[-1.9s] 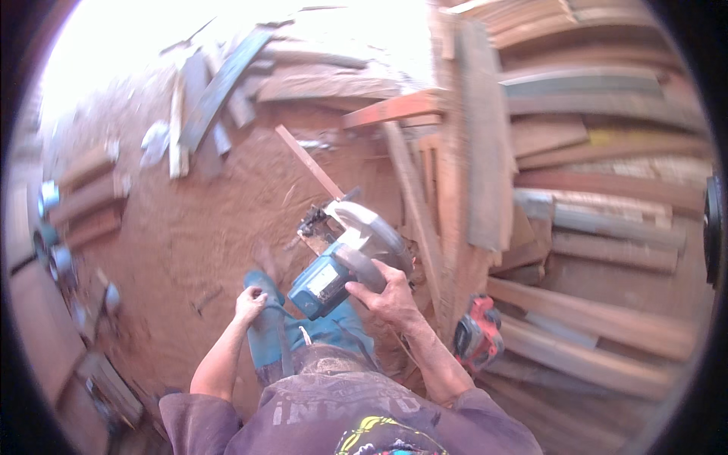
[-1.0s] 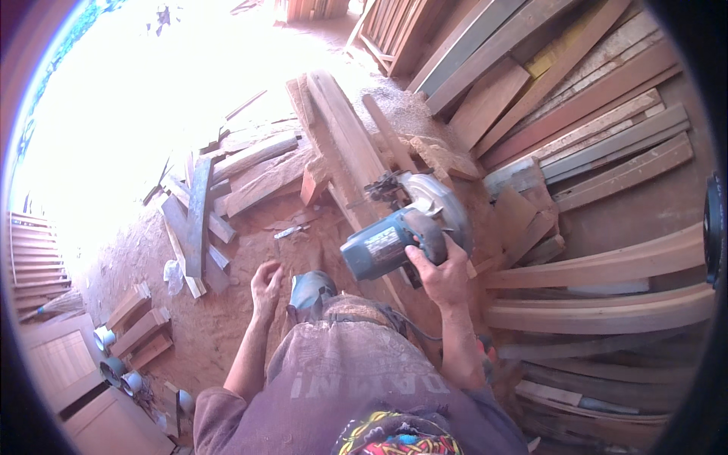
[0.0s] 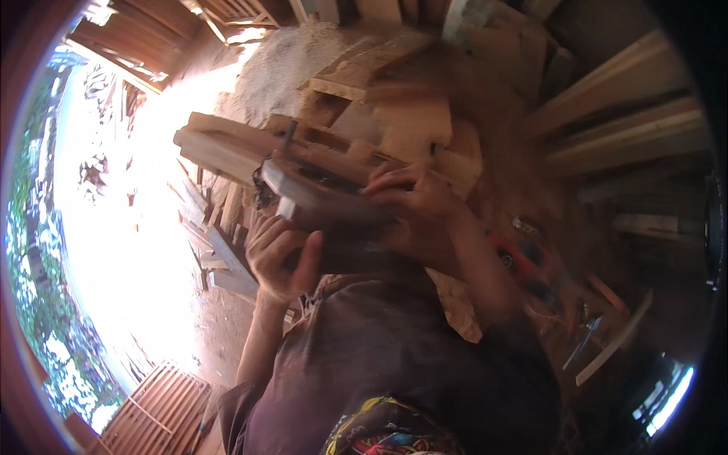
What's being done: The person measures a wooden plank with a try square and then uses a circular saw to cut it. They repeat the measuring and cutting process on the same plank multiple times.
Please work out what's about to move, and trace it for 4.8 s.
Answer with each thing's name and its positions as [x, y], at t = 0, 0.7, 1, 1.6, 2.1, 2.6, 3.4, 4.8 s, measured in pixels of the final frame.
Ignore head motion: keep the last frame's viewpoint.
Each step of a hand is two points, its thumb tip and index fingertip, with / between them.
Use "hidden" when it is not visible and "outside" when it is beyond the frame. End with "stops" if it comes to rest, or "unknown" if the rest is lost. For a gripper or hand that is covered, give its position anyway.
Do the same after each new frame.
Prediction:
blue and silver circular saw: [330, 218] [318, 209] [315, 206] [303, 184] [309, 185] [314, 214] [314, 221] [303, 231]
left hand: [318, 232]/[311, 241] [319, 234]/[306, 247] [318, 232]/[306, 244] [378, 228]/[385, 212] [384, 223]/[393, 207] [368, 221]/[384, 202] [363, 220]/[382, 206] [351, 223]/[372, 204]
right hand: [380, 202]/[368, 193] [349, 193]/[338, 185] [272, 158]/[271, 152] [270, 154]/[275, 146] [298, 157]/[299, 144] [365, 212]/[362, 187] [381, 214]/[375, 194] [352, 239]/[364, 193]

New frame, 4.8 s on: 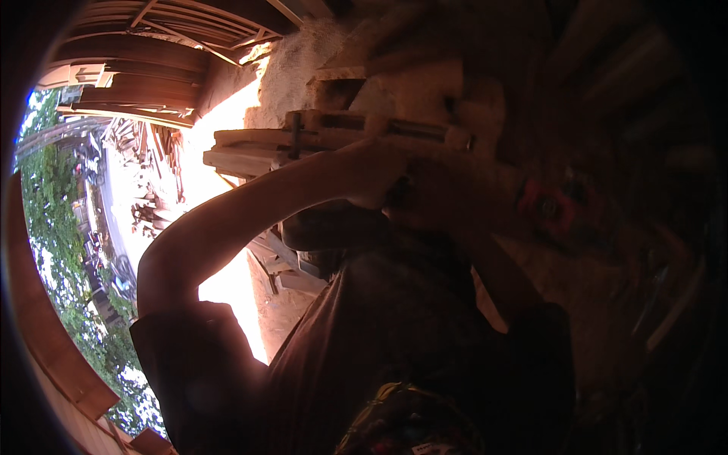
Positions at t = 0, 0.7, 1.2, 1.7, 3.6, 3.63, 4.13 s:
blue and silver circular saw: [336, 214] [328, 213] [329, 210] [334, 195] [326, 209] [324, 209] [330, 207]
red electric planer: [555, 208] [555, 208] [555, 208] hidden [589, 214] [591, 220] [575, 224]
left hand: [381, 196]/[401, 173] [382, 198]/[400, 178] [373, 206]/[394, 181] [400, 200]/[421, 173] [362, 201]/[384, 179] [363, 199]/[385, 177] [366, 199]/[372, 174]
right hand: [387, 213]/[393, 164] [385, 205]/[387, 166] [391, 206]/[394, 165] [412, 196]/[410, 161] [501, 188]/[513, 172] [522, 191]/[536, 177] [588, 225]/[596, 225]

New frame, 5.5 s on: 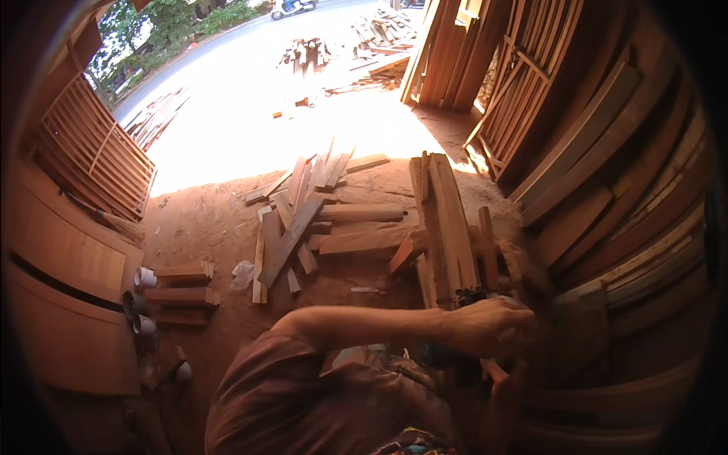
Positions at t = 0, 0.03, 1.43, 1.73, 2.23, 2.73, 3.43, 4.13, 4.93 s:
blue and silver circular saw: [475, 341] [472, 348] [460, 399] [462, 394] [453, 395] [453, 390] [452, 384] [450, 378] [449, 372]
left hand: [519, 354]/[534, 337] [510, 355]/[523, 338] [480, 439]/[485, 434] [494, 428]/[500, 419] [500, 362]/[500, 338] [492, 347]/[464, 322] [491, 342]/[459, 320] [487, 335]/[453, 307] [485, 328]/[448, 301]
right hand: [482, 354]/[487, 345] [482, 361]/[488, 352] [442, 424]/[459, 409] [440, 423]/[454, 412] [439, 421]/[449, 419] [438, 417]/[446, 407] [438, 410]/[446, 403] [436, 404]/[445, 402] [435, 397]/[444, 395]

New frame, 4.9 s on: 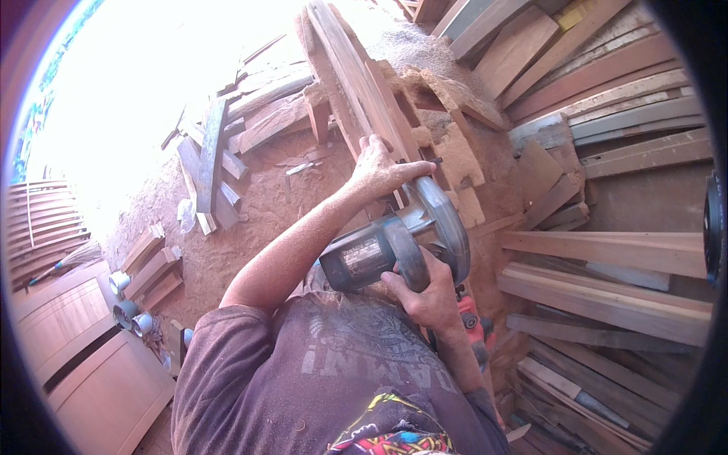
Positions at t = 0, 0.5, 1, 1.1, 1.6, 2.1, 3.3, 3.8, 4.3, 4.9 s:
blue and silver circular saw: [399, 237] [396, 233] [394, 229] [394, 229] [390, 225] [387, 221] [381, 209] [378, 206] [376, 203] [374, 196]
left hand: [431, 171]/[380, 150] [427, 166]/[375, 143] [424, 163]/[372, 140] [424, 162]/[371, 140] [421, 157]/[368, 135] [417, 152]/[367, 132] [410, 141]/[361, 124] [409, 137]/[359, 121] [401, 133]/[355, 116] [372, 130]/[352, 111]
right hand: [388, 274]/[398, 269] [385, 270]/[394, 264] [381, 266]/[391, 259] [381, 266]/[391, 258] [377, 262]/[386, 251] [374, 257]/[383, 246] [365, 243]/[376, 232] [362, 240]/[373, 230] [359, 238]/[373, 226] [356, 231]/[368, 220]

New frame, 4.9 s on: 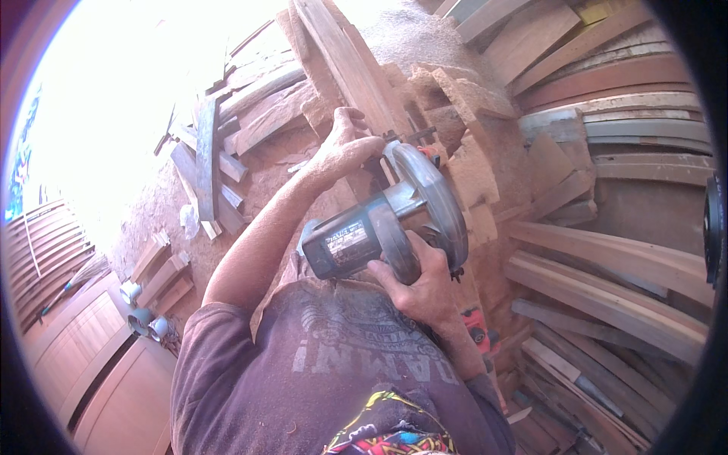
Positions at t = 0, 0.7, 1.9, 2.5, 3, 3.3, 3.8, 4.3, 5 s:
blue and silver circular saw: [389, 220] [386, 214] [388, 201] [372, 190] [361, 176] [360, 175] [359, 169] [356, 162] [347, 150]
left hand: [383, 144]/[359, 118] [364, 150]/[360, 115] [371, 137]/[364, 107] [355, 131]/[352, 102] [343, 121]/[340, 93] [346, 122]/[341, 93] [343, 116]/[340, 88] [340, 110]/[335, 83] [332, 102]/[329, 75]
right hand: [375, 264]/[386, 251] [372, 259]/[383, 248] [372, 245]/[383, 231] [355, 228]/[363, 215] [344, 213]/[351, 196] [343, 211]/[349, 195] [340, 205]/[351, 193] [333, 198]/[346, 188] [321, 184]/[334, 172]

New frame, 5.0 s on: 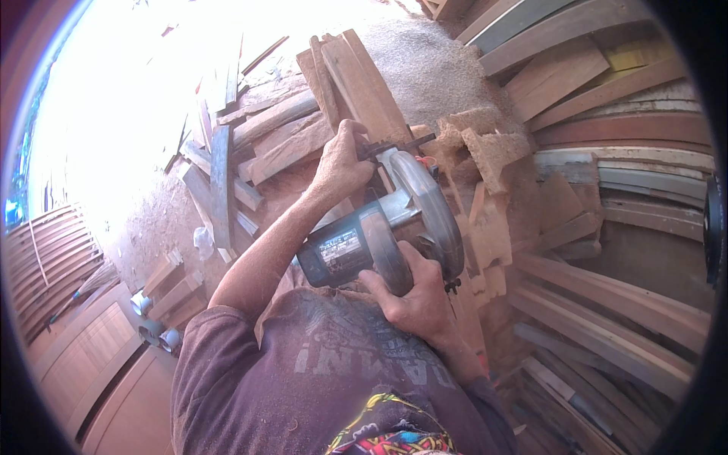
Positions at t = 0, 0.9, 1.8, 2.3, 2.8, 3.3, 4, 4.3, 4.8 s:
blue and silver circular saw: [383, 227] [377, 215] [368, 198] [364, 186] [360, 174] [357, 166] [349, 157] [342, 145] [332, 133]
left hand: [364, 163]/[360, 131] [360, 152]/[355, 120] [351, 139]/[347, 108] [348, 130]/[344, 101] [345, 123]/[341, 94] [344, 117]/[339, 89] [339, 108]/[333, 81] [337, 100]/[330, 74] [331, 92]/[322, 64]
right hand: [367, 274]/[377, 261] [359, 261]/[370, 247] [348, 240]/[359, 223] [342, 225]/[355, 209] [338, 212]/[351, 199] [333, 203]/[344, 185] [326, 186]/[338, 174] [315, 169]/[331, 157] [301, 151]/[316, 135]

